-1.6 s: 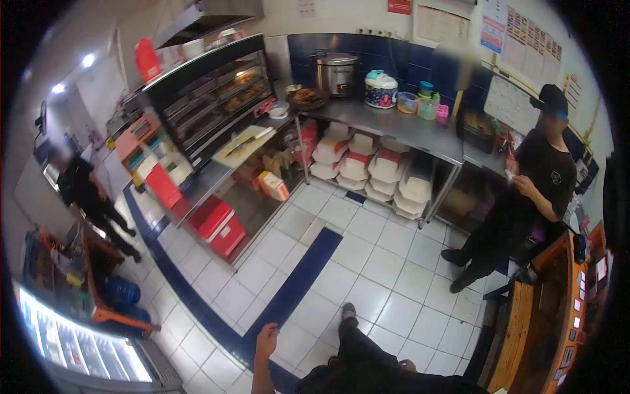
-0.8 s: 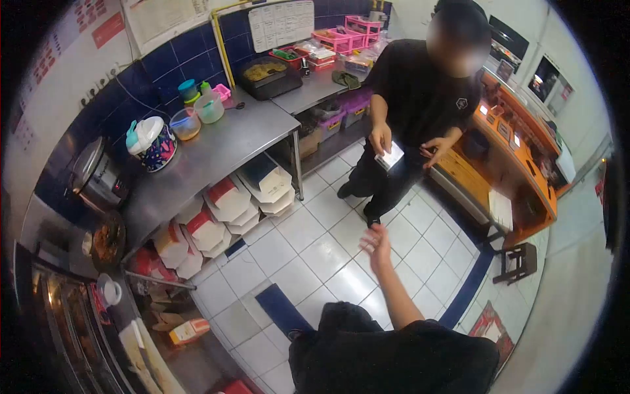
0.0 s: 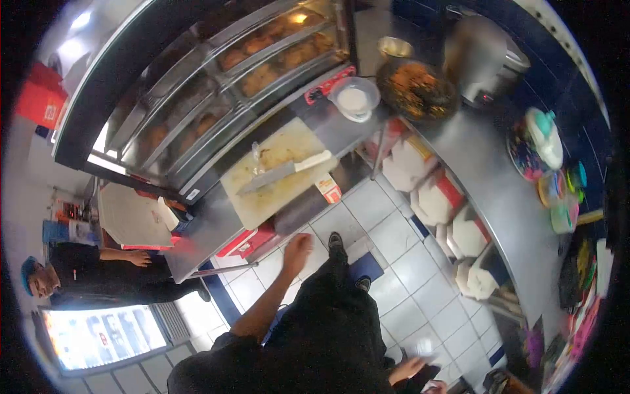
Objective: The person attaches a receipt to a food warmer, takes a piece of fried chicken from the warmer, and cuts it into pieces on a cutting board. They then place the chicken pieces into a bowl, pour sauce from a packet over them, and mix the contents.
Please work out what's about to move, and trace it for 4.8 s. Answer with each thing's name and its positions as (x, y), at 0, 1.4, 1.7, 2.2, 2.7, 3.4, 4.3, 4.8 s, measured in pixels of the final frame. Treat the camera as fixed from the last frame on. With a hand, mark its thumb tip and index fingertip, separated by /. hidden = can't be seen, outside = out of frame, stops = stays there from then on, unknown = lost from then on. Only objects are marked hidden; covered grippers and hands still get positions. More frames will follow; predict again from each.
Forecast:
white paper receipt: (424, 349) (190, 76) (149, 36) (112, 39) (120, 41) stops
left hand: (311, 240)/(312, 236) (231, 99)/(227, 106) (196, 64)/(191, 66) (152, 56)/(139, 61) (157, 56)/(140, 58) stops
right hand: (417, 354)/(419, 353) (214, 67)/(197, 63) (169, 27)/(159, 22) (128, 23)/(125, 19) (135, 24)/(132, 21) stops

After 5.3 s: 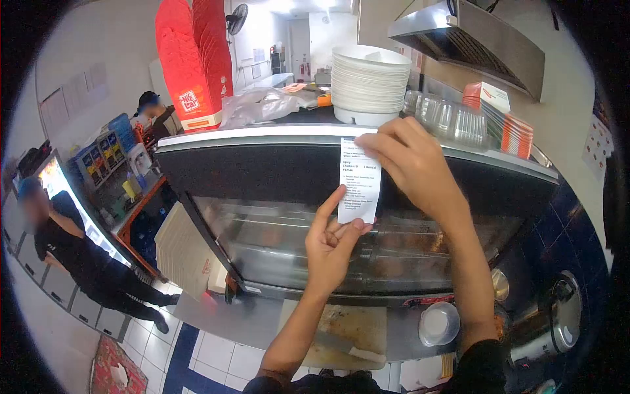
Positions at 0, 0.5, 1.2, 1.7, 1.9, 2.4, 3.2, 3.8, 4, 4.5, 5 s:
white paper receipt: (359, 180) (359, 181) (359, 179) (359, 176) (359, 176) (360, 168) (359, 166) (359, 167) (359, 167) (352, 166) (354, 162)
left hand: (359, 219)/(339, 185) (356, 221)/(336, 187) (360, 217)/(342, 185) (359, 221)/(337, 185) (356, 231)/(334, 194) (349, 229)/(325, 196) (292, 343)/(300, 346) (308, 343)/(307, 347) (310, 343)/(308, 346) (311, 343)/(314, 346) (311, 340)/(314, 348)

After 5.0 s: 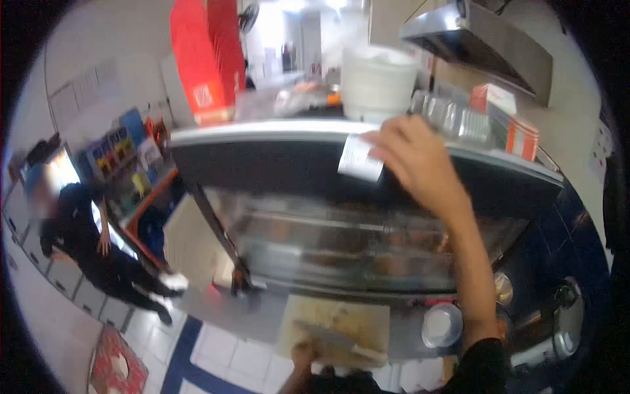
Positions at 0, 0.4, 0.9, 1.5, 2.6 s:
left hand: (313, 336)/(316, 344) (304, 331)/(307, 335) (301, 322)/(302, 323) (284, 312)/(300, 303) (288, 312)/(300, 305)
right hand: (379, 154)/(375, 138) (410, 150)/(400, 127) (311, 335)/(319, 325) (312, 344)/(310, 341) (306, 338)/(311, 337)

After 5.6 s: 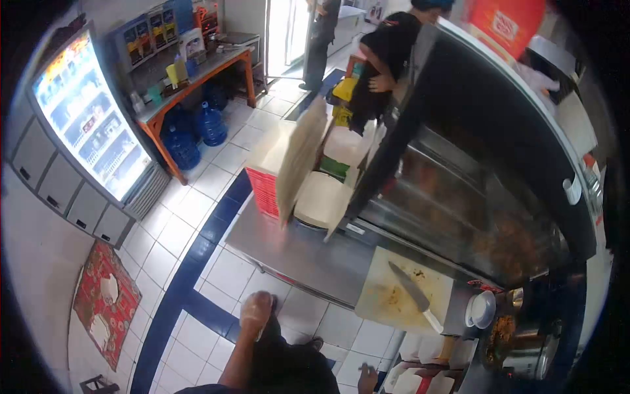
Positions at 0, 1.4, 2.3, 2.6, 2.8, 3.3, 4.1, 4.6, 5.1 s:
red and white takeout box: hidden hidden (371, 388) outside outside outside outside stops
red and white takeout box: hidden hidden (376, 382) outside outside hidden hidden hidden hidden
red and white cooler lid: hidden hidden (295, 268) (295, 268) (295, 268) (295, 268) (295, 268) (290, 250) (284, 230)
left hand: (269, 296)/(268, 295) (263, 189)/(262, 183) outside/(369, 373) outside outside outside (351, 331)/(353, 323) (317, 269)/(321, 266) (298, 255)/(303, 247)
right hand: (365, 361)/(360, 368) (256, 162)/(257, 157) outside outside outside unknown

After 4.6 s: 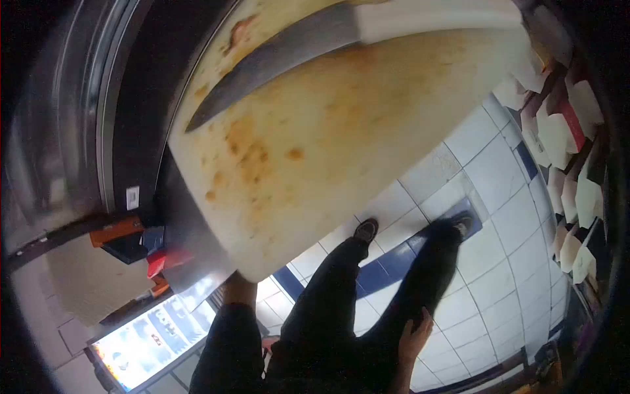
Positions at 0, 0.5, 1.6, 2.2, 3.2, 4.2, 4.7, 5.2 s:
red and white cooler lid: (241, 221) (212, 223) hidden (199, 221) hidden hidden hidden hidden
white wrapped rice portion: hidden hidden (338, 287) (354, 314) (483, 347) hidden hidden hidden
left hand: (278, 192)/(276, 182) (254, 207)/(243, 198) (263, 254)/(260, 248) (280, 177)/(277, 170) (405, 260)/(407, 240) unknown
right hand: (413, 320)/(426, 308) (379, 324)/(388, 315) (333, 287)/(333, 271) (353, 312)/(357, 298) (500, 353)/(498, 338) unknown

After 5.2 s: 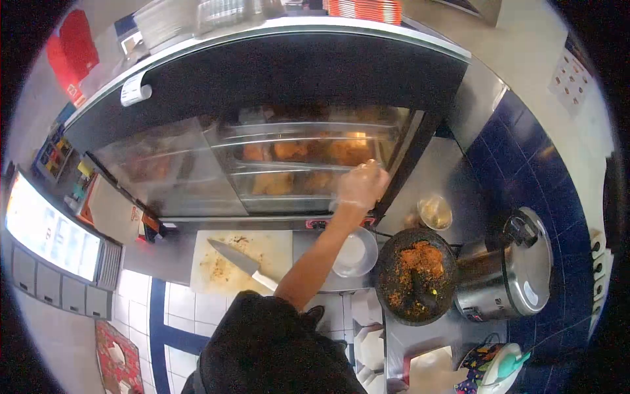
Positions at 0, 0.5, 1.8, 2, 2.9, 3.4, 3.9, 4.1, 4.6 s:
sliding glass warmer door: (310, 160) (229, 166) (196, 165) stops
fried chicken piece: (289, 149) (289, 149) (293, 149) (305, 148) (393, 315) (417, 366) stops
fried chicken piece: hidden hidden hidden hidden hidden (336, 147) (310, 142) (325, 139) (331, 153)
left hand: (380, 168)/(370, 171) (278, 169)/(273, 176) (312, 145)/(300, 135) (316, 151)/(295, 141) (428, 377)/(429, 373) (419, 258)/(420, 250) (323, 142)/(314, 117) (329, 145)/(322, 124) (321, 164)/(320, 150)
right hand: (438, 373)/(445, 376) (423, 375)/(430, 378) (409, 379)/(414, 382) (406, 380)/(411, 383) (398, 381)/(399, 383) (408, 381)/(412, 385) stops

